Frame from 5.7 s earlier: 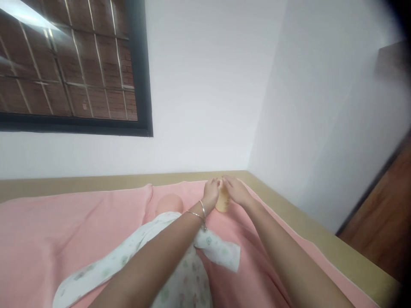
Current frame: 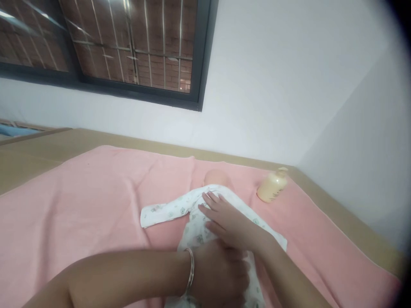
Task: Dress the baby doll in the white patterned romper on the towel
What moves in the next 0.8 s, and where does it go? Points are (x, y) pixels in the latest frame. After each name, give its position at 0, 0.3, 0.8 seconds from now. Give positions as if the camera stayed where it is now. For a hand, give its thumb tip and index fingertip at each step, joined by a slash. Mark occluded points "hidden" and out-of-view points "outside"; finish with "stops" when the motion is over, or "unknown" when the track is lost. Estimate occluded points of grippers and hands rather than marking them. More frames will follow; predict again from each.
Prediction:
right hand: (209, 224)/(199, 208) (221, 203)/(221, 188) (215, 201)/(214, 187)

